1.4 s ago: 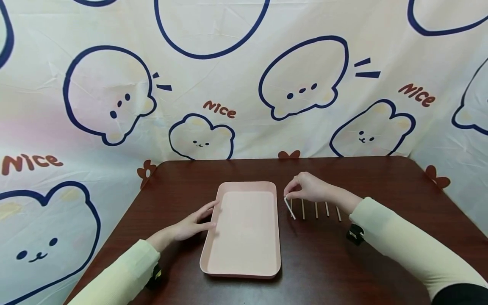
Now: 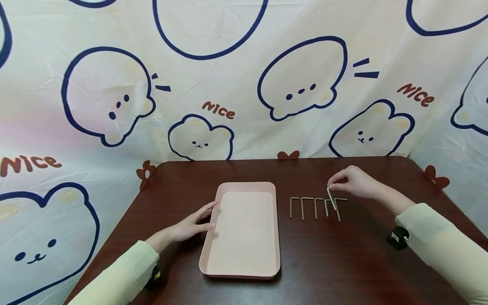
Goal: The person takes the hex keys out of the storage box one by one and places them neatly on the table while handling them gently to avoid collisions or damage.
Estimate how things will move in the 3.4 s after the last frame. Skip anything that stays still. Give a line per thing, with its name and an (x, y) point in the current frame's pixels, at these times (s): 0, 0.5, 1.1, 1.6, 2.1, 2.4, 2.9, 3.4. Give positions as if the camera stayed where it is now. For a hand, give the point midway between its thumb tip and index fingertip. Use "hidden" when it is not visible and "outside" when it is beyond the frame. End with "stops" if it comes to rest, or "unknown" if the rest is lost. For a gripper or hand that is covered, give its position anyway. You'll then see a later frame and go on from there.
silver L-shaped hex key: (332, 198) (342, 197) (350, 200) (353, 207) stops
right hand: (324, 188) (336, 187) (344, 192) (346, 198) stops

